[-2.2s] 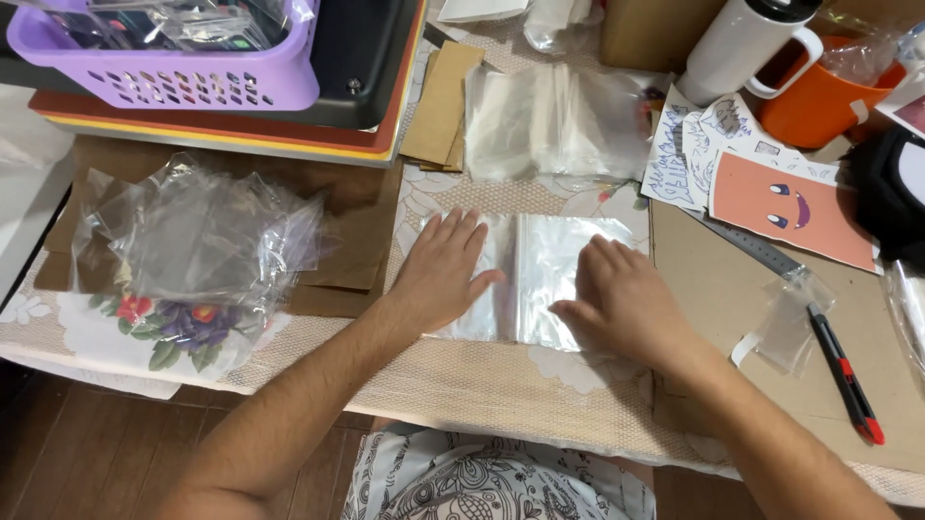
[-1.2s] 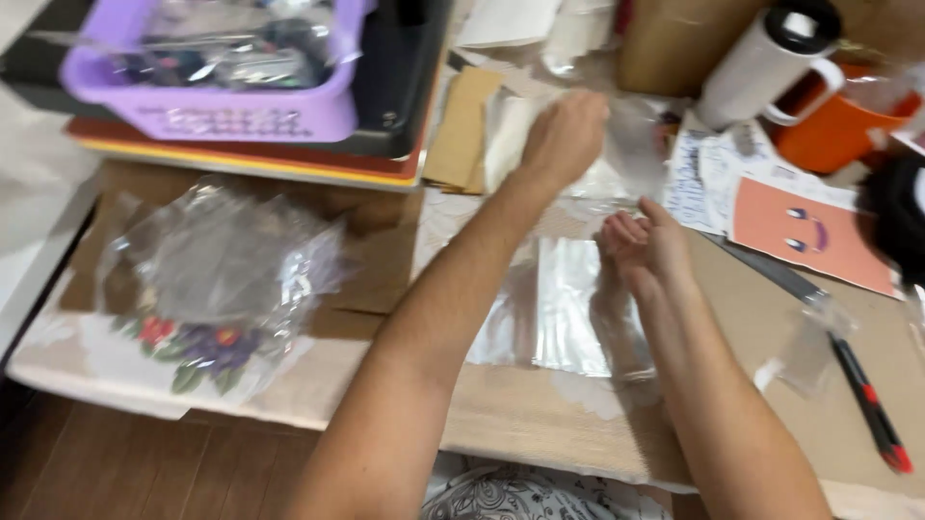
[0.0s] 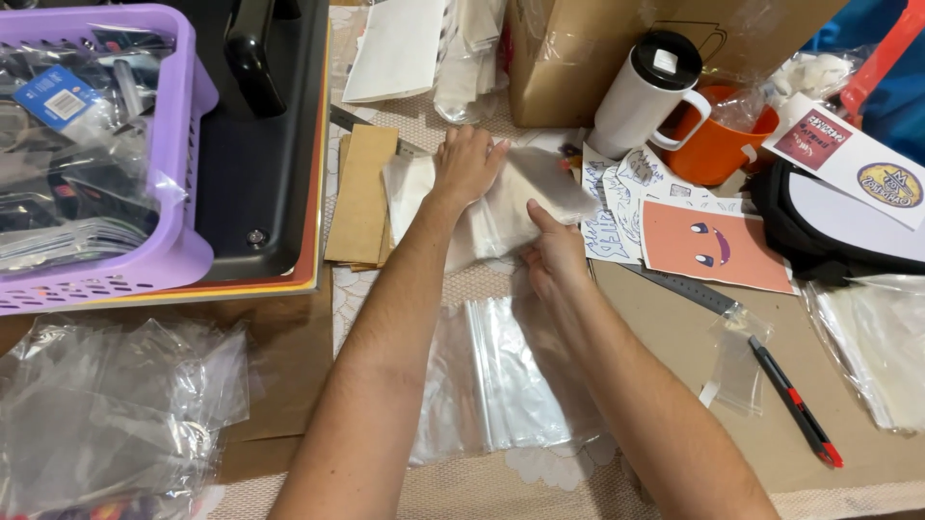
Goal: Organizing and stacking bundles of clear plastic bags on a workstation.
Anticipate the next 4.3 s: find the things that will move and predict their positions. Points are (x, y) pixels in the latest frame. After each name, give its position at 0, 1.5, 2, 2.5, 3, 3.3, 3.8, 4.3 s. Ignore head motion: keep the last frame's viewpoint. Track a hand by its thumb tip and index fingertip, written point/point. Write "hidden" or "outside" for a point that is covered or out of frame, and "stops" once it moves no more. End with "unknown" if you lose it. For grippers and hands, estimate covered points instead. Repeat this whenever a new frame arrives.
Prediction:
thick bundle of clear plastic bags: (494, 205) (526, 197) (477, 254) (471, 260) (471, 260) (476, 227) (499, 198) (497, 187)
left hand: (508, 142)/(491, 150) (506, 241)/(488, 228) (471, 239)/(463, 238) (411, 216)/(441, 222) (476, 262)/(441, 259) (475, 236)/(453, 208) (489, 217)/(473, 164) (465, 212)/(453, 189)
right hand: (523, 192)/(551, 211) (591, 170)/(613, 175) (541, 267)/(517, 259) (521, 329)/(494, 276) (513, 241)/(504, 218) (503, 213)/(503, 211) (483, 223)/(499, 199) (474, 214)/(494, 198)

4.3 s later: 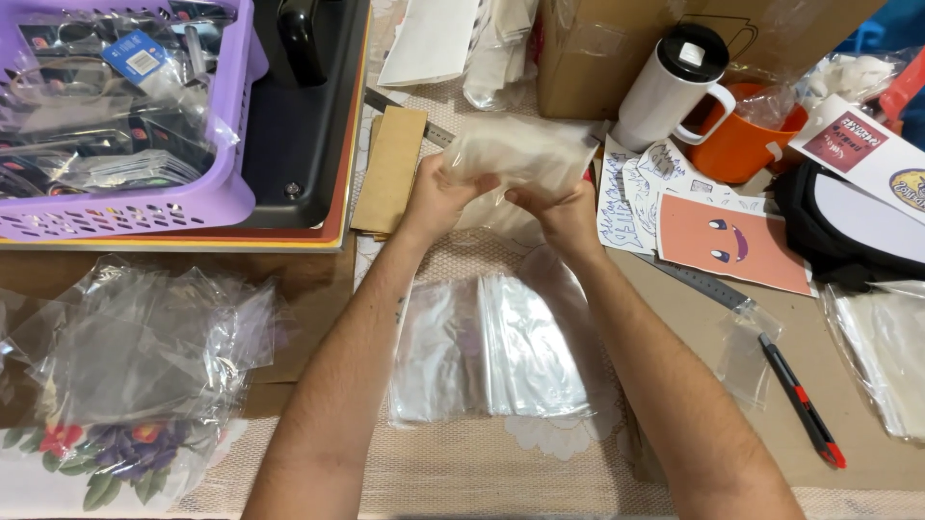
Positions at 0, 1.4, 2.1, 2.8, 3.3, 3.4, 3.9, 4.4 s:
thick bundle of clear plastic bags: (516, 170) (512, 165) (513, 178) (518, 222) (505, 213) (504, 213) (487, 202) (473, 198)
left hand: (484, 193)/(474, 171) (495, 164)/(484, 155) (512, 166)/(490, 156) (479, 201)/(475, 204) (459, 205)/(450, 198) (461, 205)/(451, 199) (439, 197)/(446, 200) (427, 204)/(441, 203)
right hand: (492, 196)/(513, 182) (504, 196)/(525, 179) (539, 182)/(530, 183) (575, 169)/(562, 174) (549, 139)/(548, 149) (543, 141)/(535, 153) (500, 124)/(507, 132) (481, 128)/(466, 115)

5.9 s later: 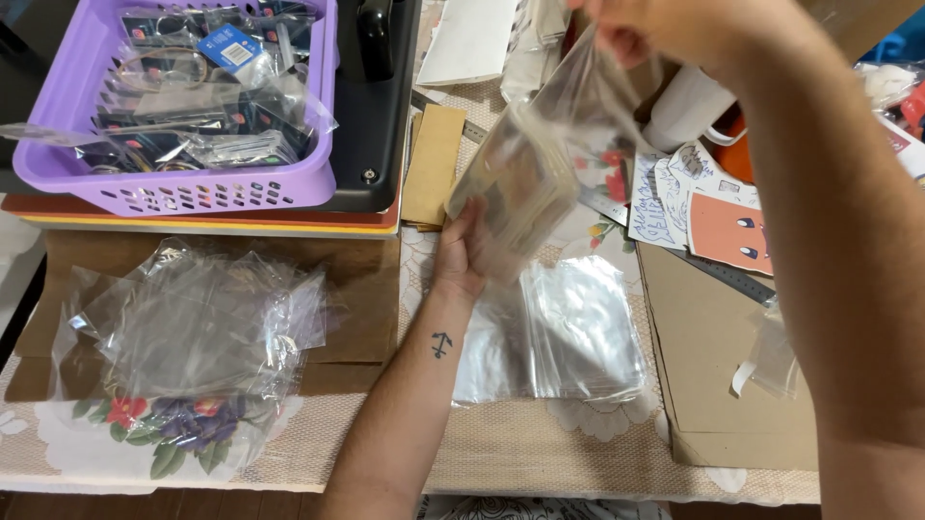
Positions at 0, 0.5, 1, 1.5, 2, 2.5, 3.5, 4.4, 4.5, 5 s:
thick bundle of clear plastic bags: (513, 192) (522, 197) (538, 218) (553, 256) (576, 277) (565, 248) (565, 252) (580, 204) (587, 211) (558, 249)
single thin clear plastic bag: (585, 108) (615, 89) (646, 69) (565, 253) (584, 277) hidden hidden hidden hidden hidden
left hand: (474, 199)/(486, 187) (490, 189)/(484, 191) (507, 211)/(497, 199) (539, 225)/(523, 177) (547, 250)/(523, 195) (528, 224)/(528, 210) (540, 231)/(518, 213) (588, 245)/(518, 198) (540, 222)/(533, 205) (540, 243)/(525, 228)

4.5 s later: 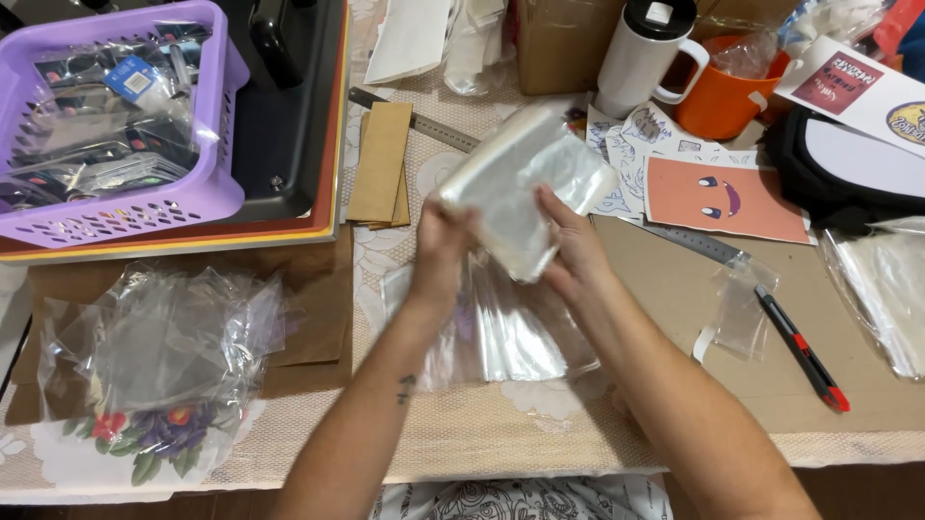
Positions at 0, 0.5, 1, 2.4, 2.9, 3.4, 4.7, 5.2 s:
thick bundle of clear plastic bags: (523, 188) (510, 229) (501, 148) (535, 147) (597, 158) (601, 163) (604, 167) (613, 162)
large clear plastic bag: hidden hidden hidden hidden (154, 388) (375, 353) (466, 176) (477, 170)
left hand: (464, 205)/(467, 188) (489, 225)/(479, 212) (495, 172)/(481, 159) (526, 229)/(494, 193) (219, 441)/(209, 430) (401, 339)/(389, 358) (499, 246)/(510, 242) (482, 224)/(498, 225)
right hand: (533, 189)/(531, 193) (517, 214)/(528, 213) (503, 154)/(507, 145) (564, 190)/(551, 185) (618, 193)/(615, 207) (620, 194)/(607, 191) (624, 193)/(608, 195) (632, 190)/(616, 194)

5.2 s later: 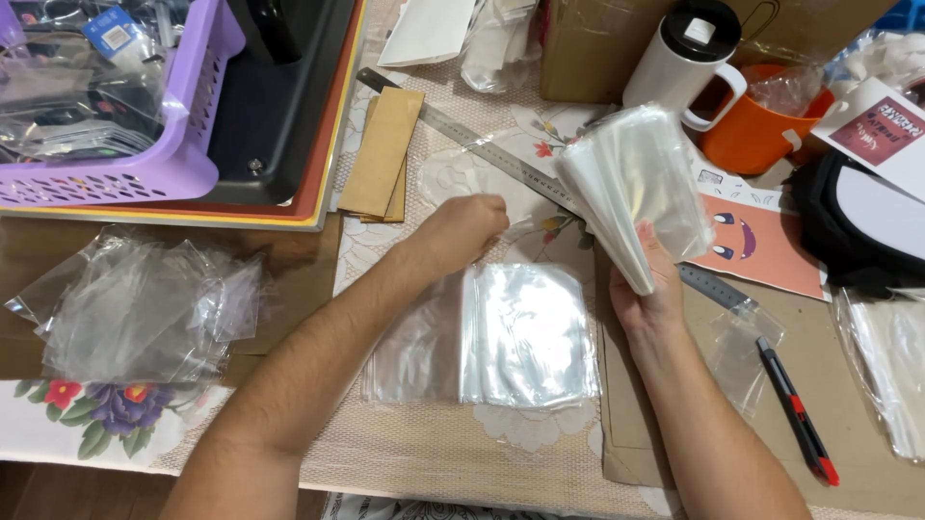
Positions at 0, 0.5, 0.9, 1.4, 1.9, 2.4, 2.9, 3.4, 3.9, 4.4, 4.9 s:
thick bundle of clear plastic bags: (633, 188) (651, 187) (650, 184) (577, 215) (566, 218) (560, 243) (547, 238) (581, 214) (611, 187) (616, 188) (594, 202)
large clear plastic bag: (484, 181) (498, 169) (514, 191) (494, 251) (497, 259) (497, 259) (497, 259) (497, 259) (497, 259) (505, 216) (500, 229)
left hand: (484, 234)/(501, 237) (513, 152)/(519, 149) (510, 165)/(516, 181) (550, 202)/(547, 190) (513, 215)/(523, 192) (501, 142)/(537, 212) (508, 214)/(507, 193) (553, 196)/(560, 156) (529, 263)/(510, 246) (535, 278)/(535, 271) (505, 267)/(507, 253)
right hand: (649, 220)/(631, 222) (661, 221)/(646, 219) (657, 220)/(640, 227) (599, 240)/(595, 226) (594, 261)/(594, 258) (586, 247)/(586, 241) (610, 263)/(588, 211) (621, 241)/(589, 222) (632, 223)/(624, 220) (638, 219)/(633, 221) (623, 229)/(620, 228)

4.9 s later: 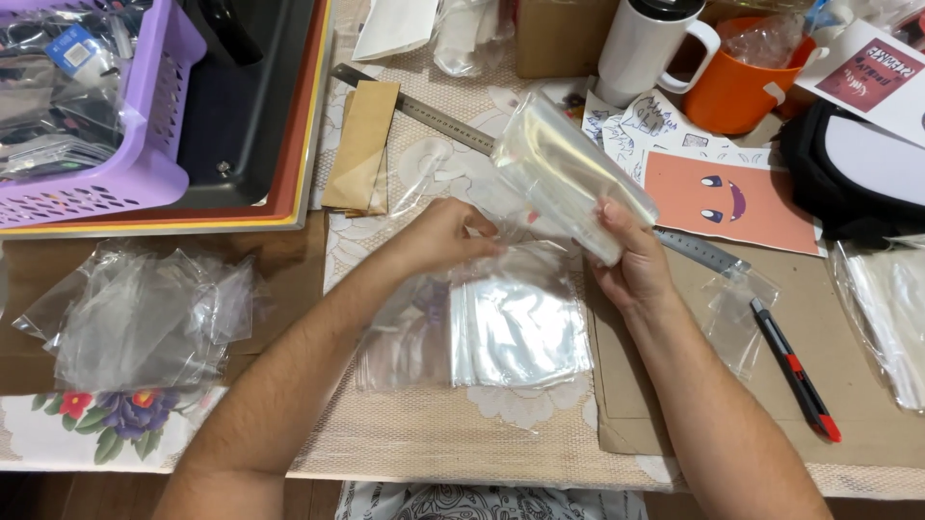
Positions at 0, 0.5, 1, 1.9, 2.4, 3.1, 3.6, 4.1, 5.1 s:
thick bundle of clear plastic bags: (572, 176) (555, 195) (554, 191) (564, 179) (548, 181) (460, 216) (413, 210) (440, 213) (467, 222)
large clear plastic bag: (470, 209) (455, 212) (477, 191) (540, 150) (554, 165) (468, 234) (396, 235) (429, 238) (456, 225)
left hand: (490, 250)/(493, 236) (485, 257)/(496, 253) (494, 219)/(476, 167) (510, 215)/(556, 169) (568, 272)/(632, 231) (391, 184)/(448, 172) (366, 180)/(436, 182) (393, 188)/(451, 178) (443, 204)/(451, 197)
right hand: (603, 202)/(600, 201) (587, 224)/(589, 219) (569, 219)/(584, 196) (593, 207)/(588, 210) (579, 210)/(567, 216) (518, 205)/(491, 215) (453, 282)/(463, 220) (476, 255)/(478, 215) (498, 205)/(503, 209)

